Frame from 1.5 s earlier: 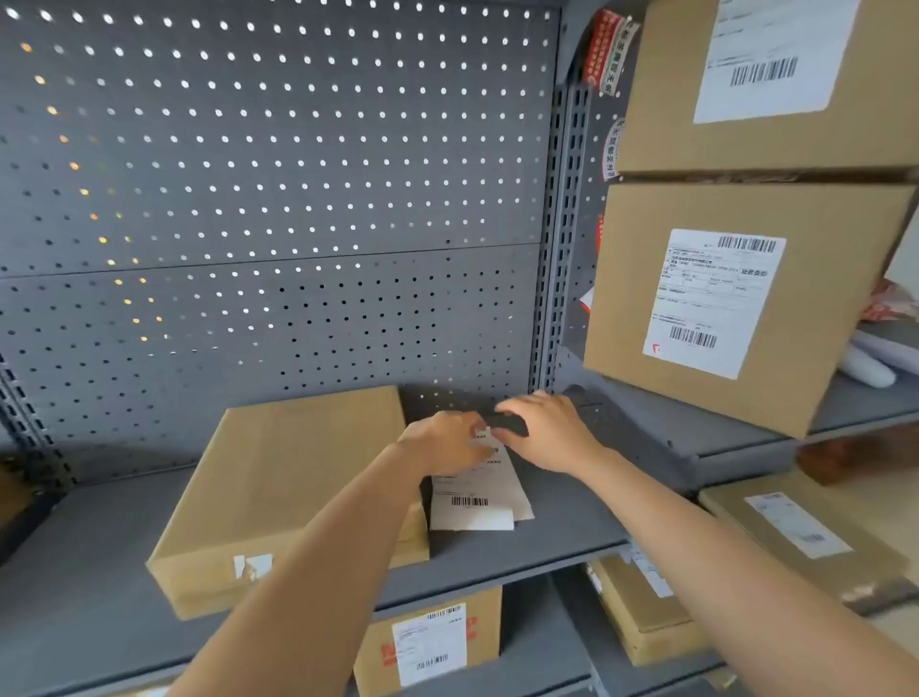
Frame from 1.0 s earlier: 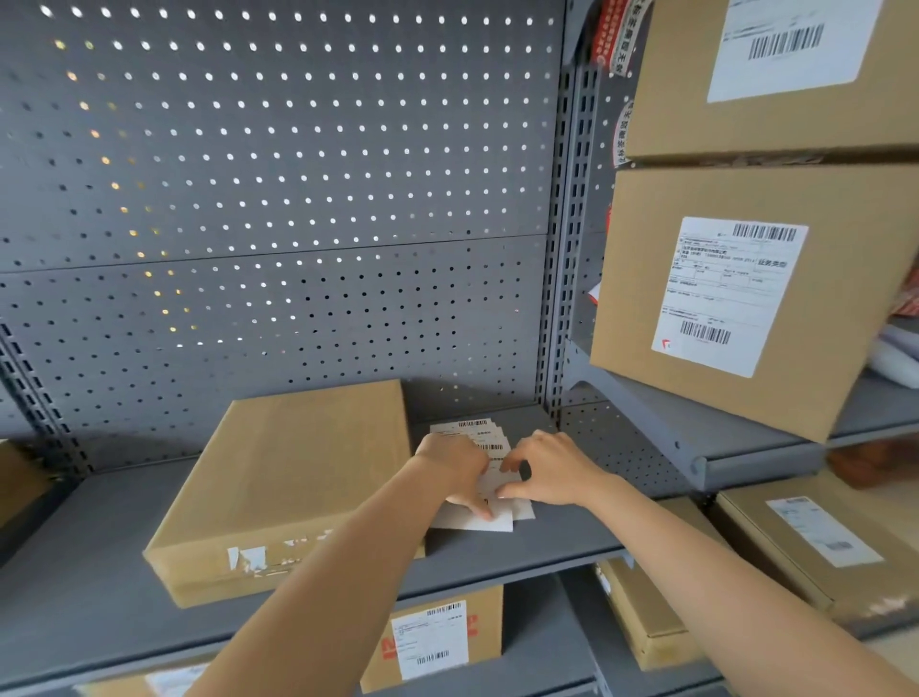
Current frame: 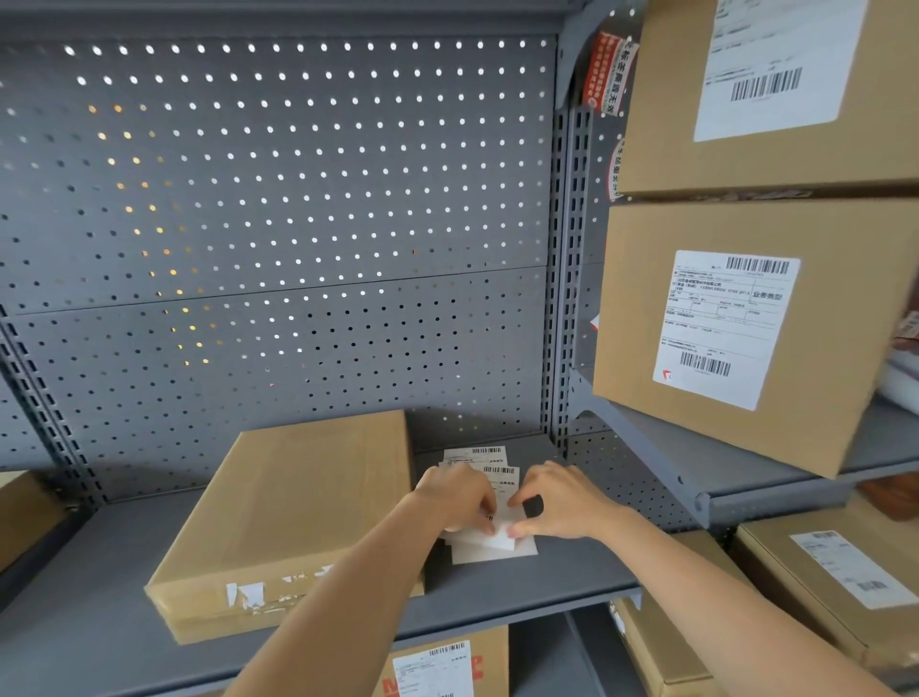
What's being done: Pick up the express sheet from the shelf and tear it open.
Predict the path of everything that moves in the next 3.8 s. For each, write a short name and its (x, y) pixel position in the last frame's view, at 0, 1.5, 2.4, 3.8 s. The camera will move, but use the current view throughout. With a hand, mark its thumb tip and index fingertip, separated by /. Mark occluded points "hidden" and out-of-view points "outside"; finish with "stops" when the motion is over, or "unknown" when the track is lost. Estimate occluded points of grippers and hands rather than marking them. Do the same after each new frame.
white printed shipping label: (497, 512) (298, 391) (239, 427) (260, 433)
left hand: (496, 525)/(495, 508) (293, 393)/(300, 382) (243, 435)/(248, 418) (277, 439)/(282, 426)
right hand: (505, 531)/(506, 500) (313, 395)/(315, 368) (282, 436)/(275, 439) (296, 446)/(290, 448)

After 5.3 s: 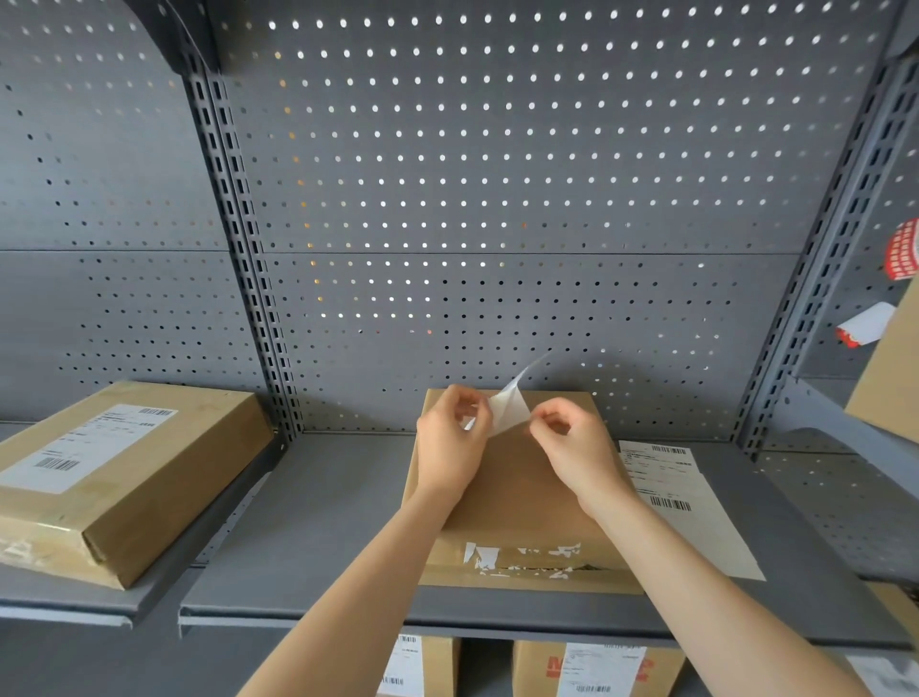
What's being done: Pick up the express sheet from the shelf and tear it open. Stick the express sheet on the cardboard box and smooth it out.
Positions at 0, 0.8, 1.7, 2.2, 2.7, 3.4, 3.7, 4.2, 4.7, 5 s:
white printed shipping label: (503, 404) (507, 410) (502, 381) (482, 385) (474, 391) (450, 378) (440, 375) (489, 400) (527, 440) (559, 446)
translucent white label backing paper: hidden (520, 416) (555, 388) (571, 387) (581, 389) (594, 391) (628, 397) (639, 396) (682, 415) (698, 434)
left hand: (480, 402)/(485, 406) (481, 397)/(485, 403) (437, 375)/(444, 378) (412, 375)/(418, 380) (397, 379)/(403, 383) (365, 375)/(370, 379) (352, 376)/(359, 379) (413, 369)/(423, 372) (497, 366)/(504, 376) (531, 368)/(535, 376)
right hand: (533, 418)/(527, 419) (528, 411)/(525, 414) (587, 389)/(583, 390) (619, 385)/(615, 386) (641, 387)/(635, 390) (664, 396)/(650, 391) (671, 398)/(658, 390) (680, 393)/(668, 384) (725, 409)/(714, 404) (733, 424)/(723, 424)

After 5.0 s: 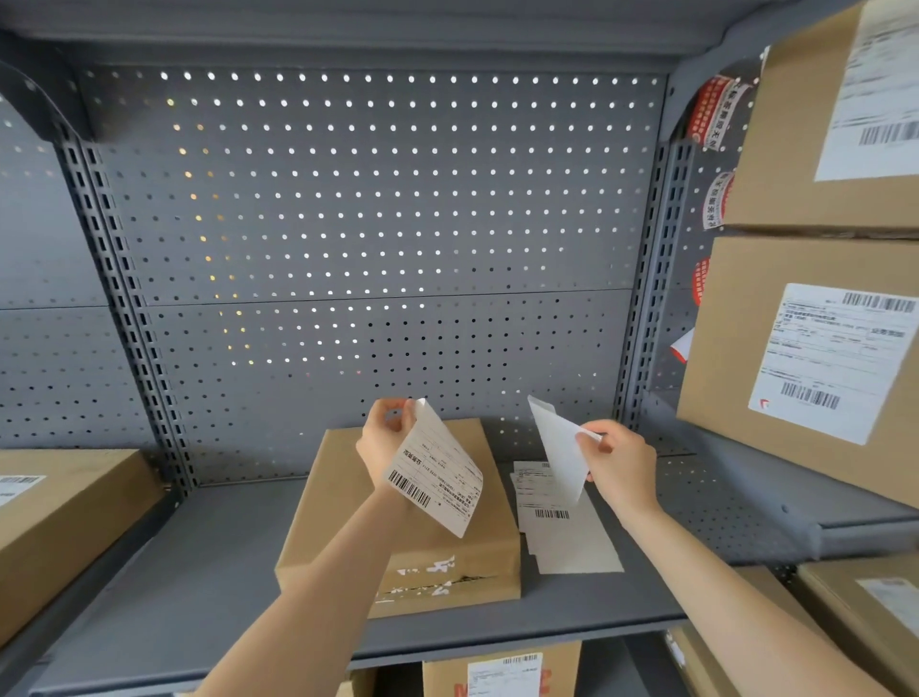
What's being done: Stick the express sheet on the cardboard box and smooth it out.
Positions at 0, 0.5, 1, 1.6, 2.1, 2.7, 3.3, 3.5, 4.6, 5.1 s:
white printed shipping label: (435, 470) (452, 474) (460, 472) (428, 464) (357, 460) (363, 450) (375, 453) (375, 453) (387, 373) (387, 389)
translucent white label backing paper: (561, 447) (562, 496) (545, 529) stops
left hand: (406, 400)/(412, 407) (423, 403)/(428, 412) (433, 400)/(436, 407) (421, 386)/(425, 389) (338, 391)/(342, 393) (347, 398)/(352, 401) (362, 401)/(368, 413) (360, 400)/(368, 412) (349, 389)/(360, 394) (361, 414)/(359, 405)
right hand: (585, 435)/(579, 436) (566, 464)/(566, 466) (568, 448)/(569, 449) (458, 404)/(440, 384) (371, 422)/(350, 420) (388, 428)/(381, 430) (413, 430)/(410, 429) (413, 428)/(408, 428) (422, 393)/(418, 398) (418, 415)/(414, 404)

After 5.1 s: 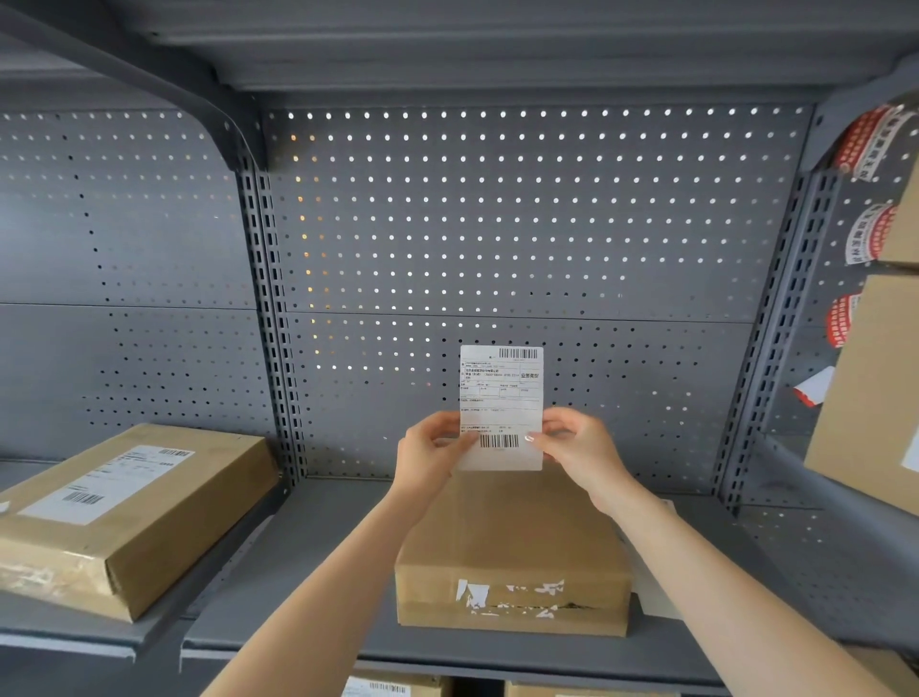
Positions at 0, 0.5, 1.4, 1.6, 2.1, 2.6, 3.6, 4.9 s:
white printed shipping label: (501, 407) (502, 437) (509, 465) (511, 466) (511, 468) (510, 470) (512, 475) (508, 480)
left hand: (477, 428)/(475, 419) (482, 483)/(474, 449) (487, 513)/(475, 477) (490, 514)/(476, 477) (487, 517)/(477, 478) (489, 516)/(477, 479) (491, 524)/(482, 466) (492, 497)/(476, 462)
right hand: (529, 434)/(525, 424) (526, 480)/(529, 448) (532, 519)/(539, 471) (534, 521)/(540, 473) (533, 523)/(539, 476) (533, 520)/(541, 471) (530, 504)/(539, 459) (523, 496)/(536, 463)

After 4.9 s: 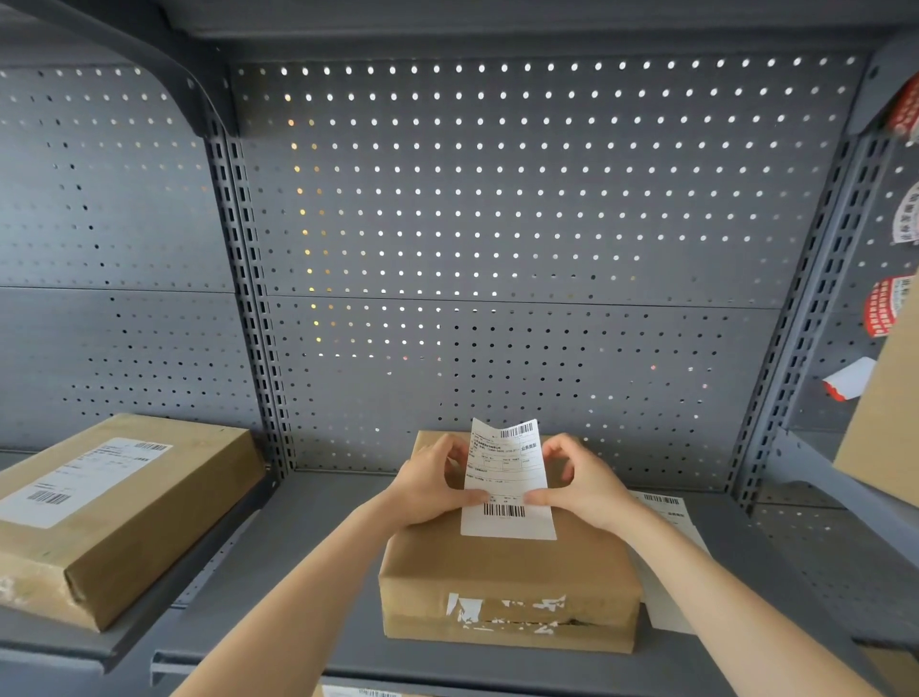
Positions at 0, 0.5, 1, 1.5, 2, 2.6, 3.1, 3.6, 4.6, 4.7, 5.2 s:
left hand: (489, 498)/(472, 459) (485, 500)/(470, 453) (481, 493)/(471, 435) (479, 479)/(467, 439) (478, 478)/(464, 433) (482, 467)/(478, 440) (483, 465)/(479, 438) (482, 453)/(480, 442) (475, 441)/(475, 444) (475, 443)/(474, 446) (474, 437)/(487, 434)
right hand: (522, 498)/(538, 461) (520, 498)/(538, 464) (525, 495)/(535, 444) (524, 474)/(538, 443) (524, 480)/(538, 443) (522, 471)/(534, 440) (520, 469)/(521, 432) (515, 455)/(521, 446) (521, 442)/(518, 442) (522, 442)/(519, 442) (536, 436)/(519, 428)

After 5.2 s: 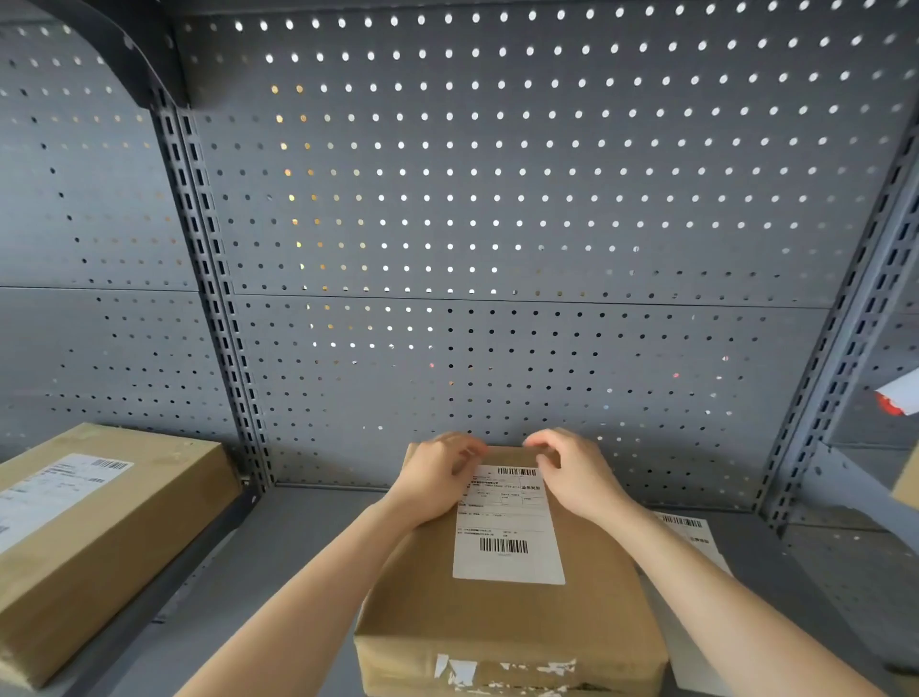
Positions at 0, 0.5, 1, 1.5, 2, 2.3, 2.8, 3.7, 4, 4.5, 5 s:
left hand: (471, 454)/(485, 450) (489, 485)/(496, 451) (480, 484)/(475, 452) (485, 508)/(482, 468) (459, 514)/(452, 472) (491, 535)/(486, 488) (466, 536)/(462, 491) (487, 553)/(485, 502) (476, 554)/(474, 501) (478, 563)/(478, 511) (428, 540)/(427, 492)
right hand: (541, 453)/(522, 443) (504, 491)/(502, 454) (507, 491)/(530, 451) (500, 515)/(509, 470) (534, 516)/(550, 476) (504, 541)/(512, 493) (541, 541)/(547, 496) (526, 556)/(536, 503) (552, 554)/(560, 505) (514, 576)/(515, 519) (479, 585)/(474, 522)

